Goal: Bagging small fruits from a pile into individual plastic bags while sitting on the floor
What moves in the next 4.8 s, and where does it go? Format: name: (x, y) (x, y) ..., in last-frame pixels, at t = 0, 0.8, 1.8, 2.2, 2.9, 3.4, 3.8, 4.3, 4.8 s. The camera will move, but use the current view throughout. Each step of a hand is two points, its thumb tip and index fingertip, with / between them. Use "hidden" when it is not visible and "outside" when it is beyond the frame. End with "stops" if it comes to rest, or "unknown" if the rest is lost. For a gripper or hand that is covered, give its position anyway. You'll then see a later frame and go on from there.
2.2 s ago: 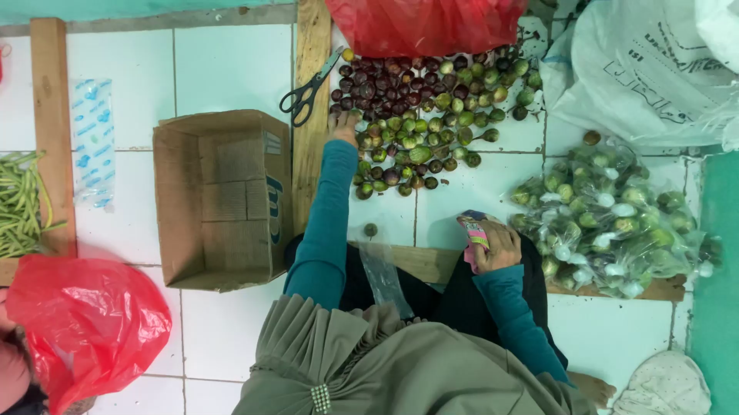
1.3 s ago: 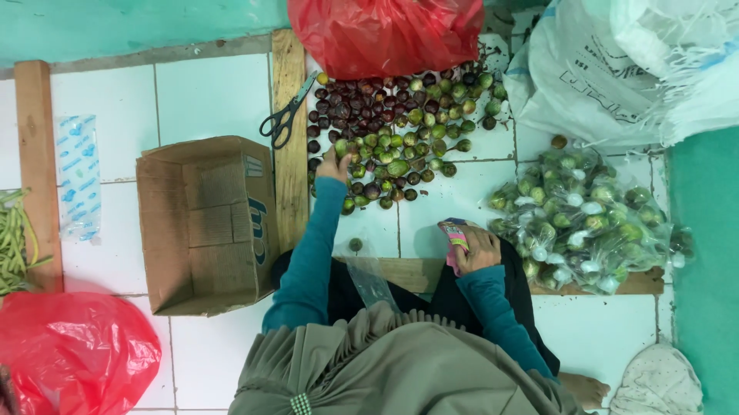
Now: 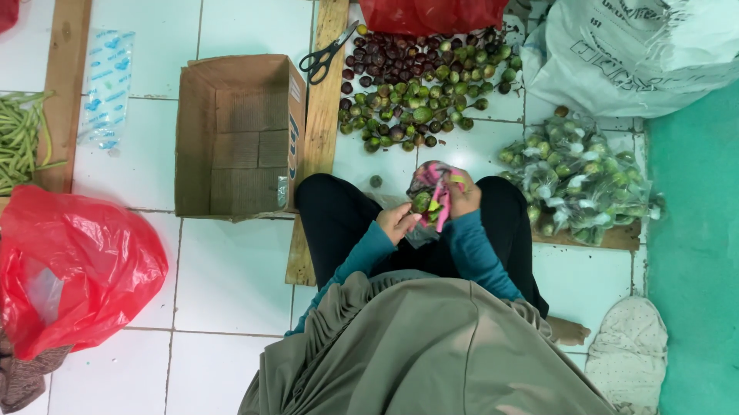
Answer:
pink patterned cloth: (436, 189) (454, 192) (434, 215) (429, 206) (456, 199) (474, 188) (419, 209) (431, 217) (463, 229)
oval green fruit: (420, 203) (418, 199) (418, 204) (417, 215) (424, 219) (420, 216) (419, 213) (418, 209) (417, 205)
left hand: (416, 214)/(413, 206) (411, 208)/(406, 223) (425, 209)/(424, 195) (422, 213)/(417, 218) (423, 211)/(427, 222) (419, 209)/(424, 218) (413, 224)/(414, 224) (426, 215)/(425, 206) (424, 213)/(423, 196)
right hand: (440, 176)/(440, 172) (473, 173)/(471, 172) (441, 191)/(440, 188) (418, 212)/(425, 192) (441, 197)/(456, 167) (479, 183)/(490, 173) (416, 219)/(421, 206) (424, 206)/(433, 200) (465, 213)/(457, 191)

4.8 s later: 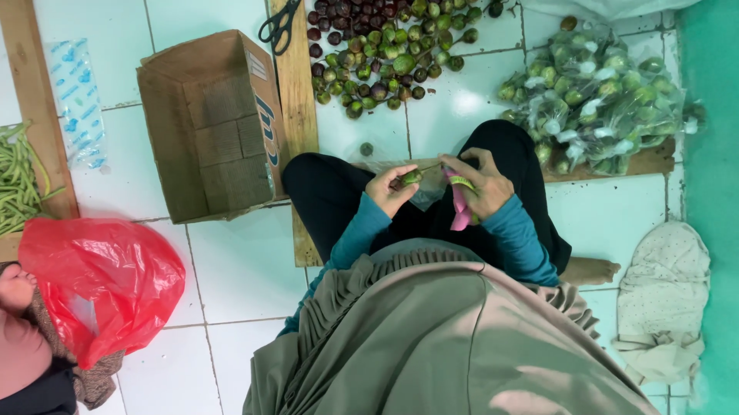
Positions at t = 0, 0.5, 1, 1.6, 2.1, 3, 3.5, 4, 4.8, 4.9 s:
pink patterned cloth: (460, 199) (483, 217) (451, 206) (414, 180) (467, 147) (473, 141) (472, 136) (470, 137) (403, 176) (425, 160)
small clear plastic bag: (376, 167) (376, 167) (389, 173) (390, 172) (394, 171) (383, 181) stops
oval green fruit: (409, 178) (460, 201) (431, 190) hidden hidden hidden hidden hidden hidden hidden
small green-brown fruit: hidden hidden hidden hidden hidden hidden hidden (383, 136) (412, 178) (419, 176)
left hand: (417, 186)/(413, 166) (445, 208)/(435, 189) (422, 180)/(420, 173) (395, 157)/(394, 154) (386, 154)/(385, 149) (370, 114)/(373, 108) (365, 118)/(368, 108) (390, 138)/(379, 131) (417, 181)/(415, 168) (417, 183)/(416, 167)
right hand: (459, 180)/(446, 159) (480, 204)/(481, 197) (446, 193)/(451, 188) (406, 168)/(409, 155) (467, 145)/(479, 114) (475, 137)/(479, 113) (475, 137)/(478, 111) (472, 135)/(474, 109) (417, 168)/(414, 165) (437, 153)/(441, 149)

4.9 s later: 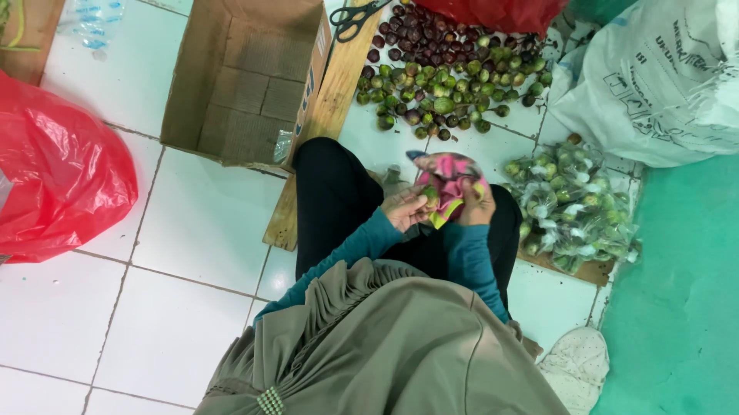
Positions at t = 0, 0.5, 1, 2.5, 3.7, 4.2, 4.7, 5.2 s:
pink patterned cloth: (449, 181) (427, 189) (430, 191) (438, 185) (432, 201) (425, 202) (448, 202) (432, 210)
small green-brown fruit: (430, 195) (407, 198) (410, 198) (415, 192) hidden hidden (419, 200) (412, 209)
left hand: (427, 199)/(428, 186) (420, 198)/(417, 183) (420, 202)/(420, 185) (419, 198)/(408, 163) (421, 195)/(415, 165) (412, 199)/(409, 184) (414, 196)/(420, 189) (412, 205)/(413, 204)
right hand: (462, 180)/(468, 177) (430, 179)/(432, 181) (430, 188)/(435, 189) (436, 179)/(437, 183) (430, 199)/(435, 196) (416, 215)/(422, 191) (456, 194)/(456, 189) (426, 205)/(431, 199)

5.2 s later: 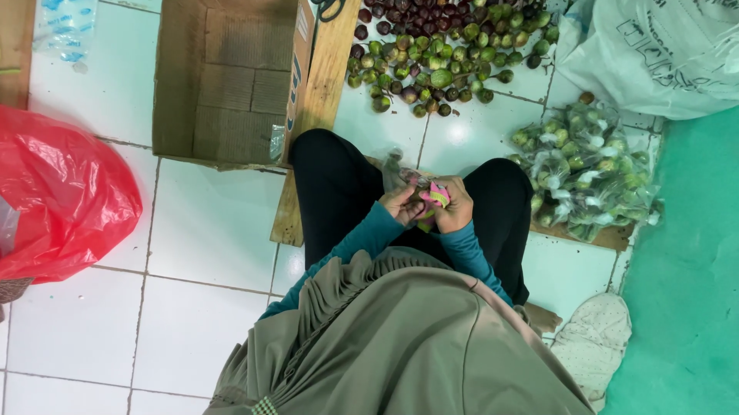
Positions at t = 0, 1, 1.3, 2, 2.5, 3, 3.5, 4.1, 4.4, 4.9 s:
pink patterned cloth: (432, 198) (448, 230) (443, 230) (446, 184) (502, 184) (494, 162) stops
small clear plastic bag: (394, 171) (394, 171) (398, 190) (408, 190) (355, 151) (366, 158) (357, 144) stops
small green-brown fruit: (415, 194) (425, 224) (420, 221) hidden hidden hidden hidden hidden hidden hidden
left hand: (415, 189)/(415, 188) (402, 222)/(386, 193) (399, 199)/(399, 185) (395, 164)/(401, 153) (348, 141)/(358, 140) (376, 121)/(388, 112) (414, 93)/(408, 73) (401, 67)/(401, 45) (411, 65)/(405, 42) (434, 106)/(436, 104)
right hand: (425, 194)/(430, 187) (434, 222)/(442, 218) (426, 221)/(433, 214) (432, 174)/(445, 162) (501, 166)/(518, 162) (489, 167)/(500, 148) (491, 157)/(503, 139) (493, 159)/(503, 142) (490, 160)/(502, 141) (497, 150)/(506, 143)

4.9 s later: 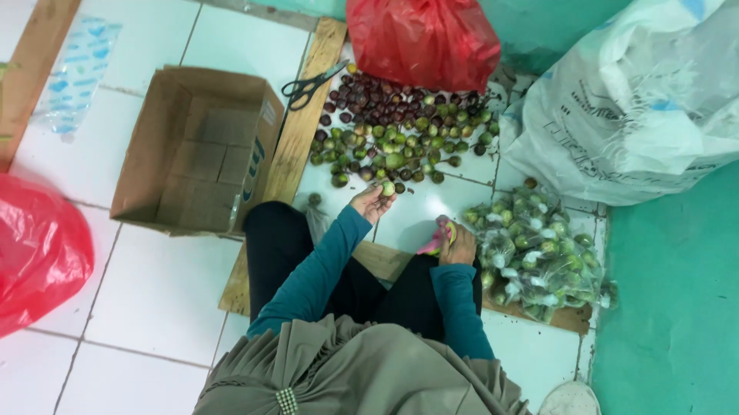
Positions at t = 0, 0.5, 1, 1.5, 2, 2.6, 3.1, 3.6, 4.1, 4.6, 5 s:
pink patterned cloth: (440, 236) (443, 236) (362, 257) (355, 266) (359, 262) (354, 267) (353, 268) (373, 254) (370, 261) stops
round pale green fruit: (388, 188) (370, 231) hidden hidden hidden hidden hidden (360, 244) (361, 246) stops
left hand: (383, 187)/(386, 186) (363, 228)/(368, 222) (370, 245)/(372, 240) (366, 246)/(370, 242) (366, 253)/(357, 228) (359, 245)/(359, 235) (354, 242)/(359, 240) (357, 248)/(357, 234) (371, 256)/(365, 235) (368, 260)/(363, 238) (359, 243)/(364, 235)
right hand: (443, 230)/(453, 224) (454, 239)/(463, 229) (367, 253)/(366, 245) (358, 259)/(355, 247) (358, 252)/(366, 240) (350, 260)/(356, 245) (348, 265)/(351, 245) (385, 243)/(386, 238) (364, 244)/(374, 243) stops

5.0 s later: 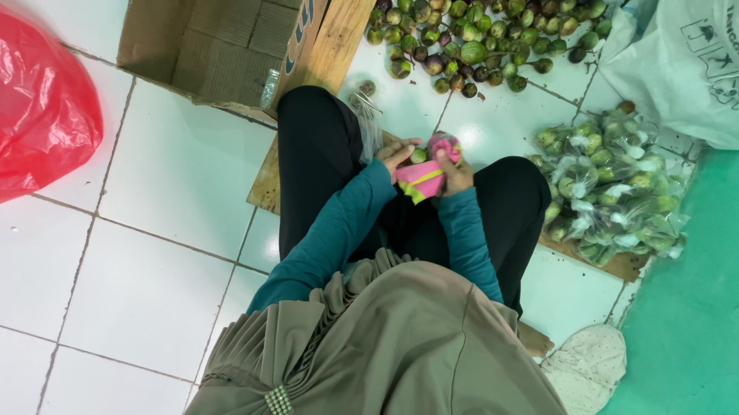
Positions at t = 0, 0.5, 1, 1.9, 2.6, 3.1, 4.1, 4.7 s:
pink patterned cloth: (428, 169) (443, 163) (418, 170) (428, 161) (421, 162) (429, 159) (429, 164) (439, 158)
left hand: (416, 146)/(420, 139) (417, 154)/(417, 149) (417, 154)/(414, 156) (416, 152)/(405, 133) (418, 166)/(401, 128) (407, 137)/(405, 134) (415, 170)/(411, 130) (419, 168)/(407, 129)
right hand: (431, 150)/(435, 148) (458, 143)/(459, 145) (422, 157)/(424, 152) (438, 151)/(443, 145) (408, 160)/(424, 152) (413, 154)/(429, 141) (431, 154)/(435, 148) (444, 149)/(459, 140)

